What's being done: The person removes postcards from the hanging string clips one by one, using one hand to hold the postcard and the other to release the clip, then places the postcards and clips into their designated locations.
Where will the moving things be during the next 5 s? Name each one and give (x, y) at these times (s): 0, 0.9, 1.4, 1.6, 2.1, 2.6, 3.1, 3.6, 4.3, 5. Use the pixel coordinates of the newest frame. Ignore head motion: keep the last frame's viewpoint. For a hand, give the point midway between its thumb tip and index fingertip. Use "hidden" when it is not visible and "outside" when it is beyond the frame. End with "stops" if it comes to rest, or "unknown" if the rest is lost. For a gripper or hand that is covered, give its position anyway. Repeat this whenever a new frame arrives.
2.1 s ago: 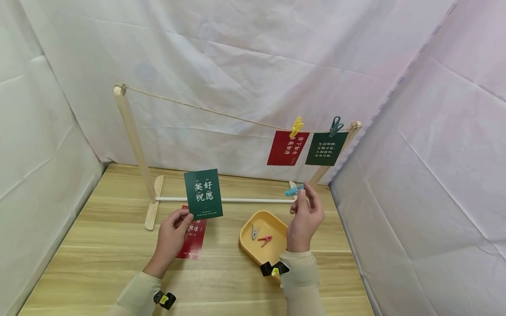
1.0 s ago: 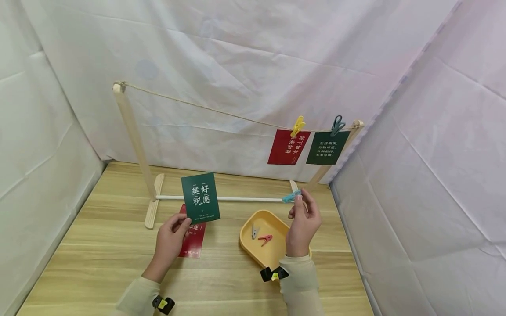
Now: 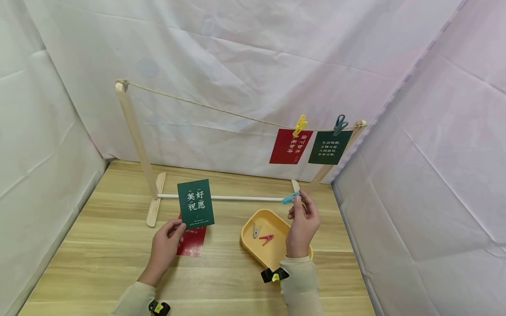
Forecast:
green postcard with four large characters: (195, 205) (189, 212) (190, 218) (191, 220) (192, 225) (189, 226) (190, 226) (190, 226) (194, 224) (206, 222)
light blue clothespin: (291, 198) (287, 206) (283, 217) (280, 220) (273, 230) (276, 237) (279, 242) (280, 243) (280, 247) (283, 246)
left hand: (183, 224) (178, 231) (177, 236) (178, 239) (176, 242) (176, 244) (177, 244) (175, 244) (183, 233) (210, 200)
right hand: (300, 194) (295, 200) (284, 205) (277, 212) (270, 227) (271, 235) (276, 242) (278, 244) (281, 242) (300, 213)

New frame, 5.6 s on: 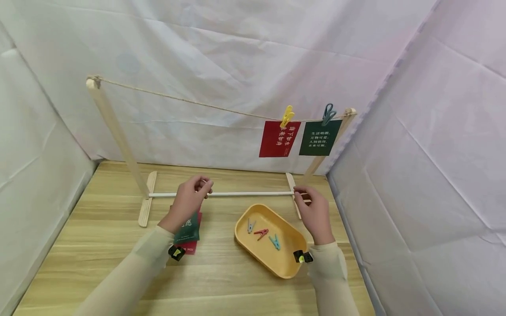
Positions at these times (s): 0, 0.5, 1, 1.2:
left hand: (211, 183) (220, 179) (237, 174) (243, 171)
right hand: (295, 191) (296, 184) (298, 160) (299, 145)

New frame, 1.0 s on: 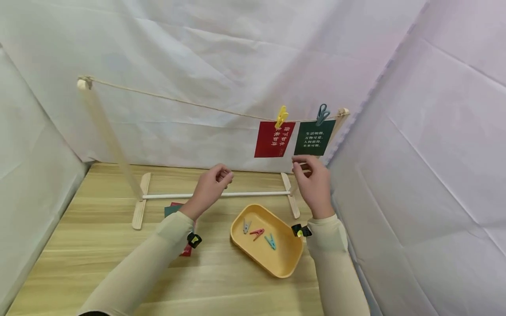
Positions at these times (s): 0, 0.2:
right hand: (293, 160) (294, 145)

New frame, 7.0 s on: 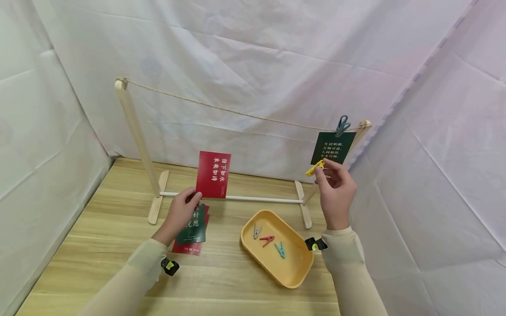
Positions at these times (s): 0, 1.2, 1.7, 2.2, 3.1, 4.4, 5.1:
red postcard with two lines of white characters: hidden (198, 190) (194, 198) (197, 209) (195, 217) (194, 223) (194, 212)
yellow clothespin: hidden (310, 194) (306, 210) (289, 229) (286, 252) (289, 260) (291, 260)

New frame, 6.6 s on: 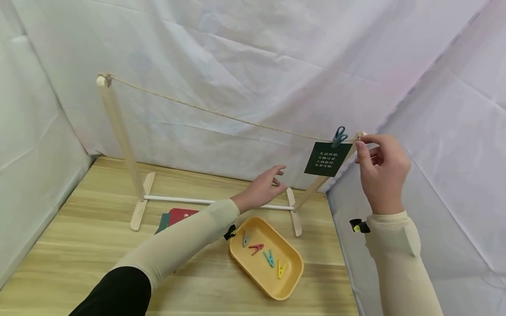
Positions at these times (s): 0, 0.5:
left hand: (287, 176) (297, 172)

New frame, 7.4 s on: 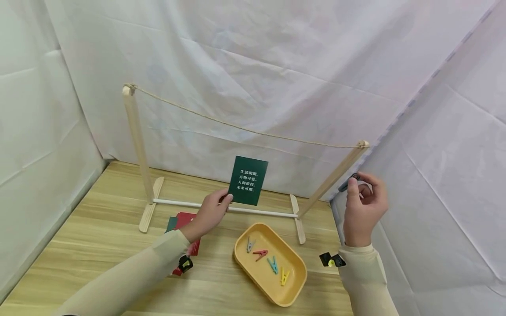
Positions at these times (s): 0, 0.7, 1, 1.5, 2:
green postcard with four lines of small text: hidden (227, 180) (213, 189) (188, 217) (184, 225)
dark teal clothespin: hidden (337, 191) (327, 201) (295, 238) (287, 260)

